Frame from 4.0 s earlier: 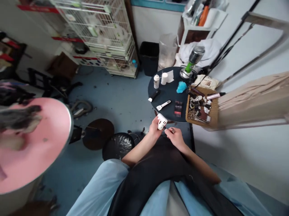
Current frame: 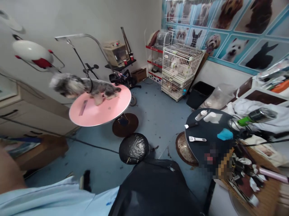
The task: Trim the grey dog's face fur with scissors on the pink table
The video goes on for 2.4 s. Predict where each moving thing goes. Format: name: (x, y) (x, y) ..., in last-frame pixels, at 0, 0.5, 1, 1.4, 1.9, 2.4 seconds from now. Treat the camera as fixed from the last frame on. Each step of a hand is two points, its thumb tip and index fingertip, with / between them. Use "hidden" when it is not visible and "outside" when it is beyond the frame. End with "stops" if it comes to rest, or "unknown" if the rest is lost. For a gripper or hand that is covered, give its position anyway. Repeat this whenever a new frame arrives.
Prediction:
white power bank: hidden hidden (161, 140) (161, 139) (157, 141) (150, 147)
black charging cable: hidden (226, 207) (170, 154) (175, 152) (172, 152) (167, 155)

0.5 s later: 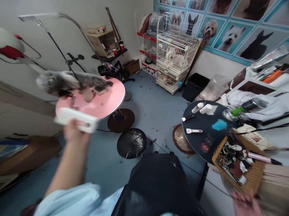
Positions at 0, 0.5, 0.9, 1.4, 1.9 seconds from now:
white power bank: hidden (160, 135) (159, 134) (155, 136) (148, 143)
black charging cable: (221, 191) (168, 148) (173, 146) (171, 146) (166, 150)
right hand: (244, 183)/(240, 183) (168, 148)/(169, 153) (173, 147)/(177, 153) (169, 144)/(171, 149) (160, 136)/(161, 139)

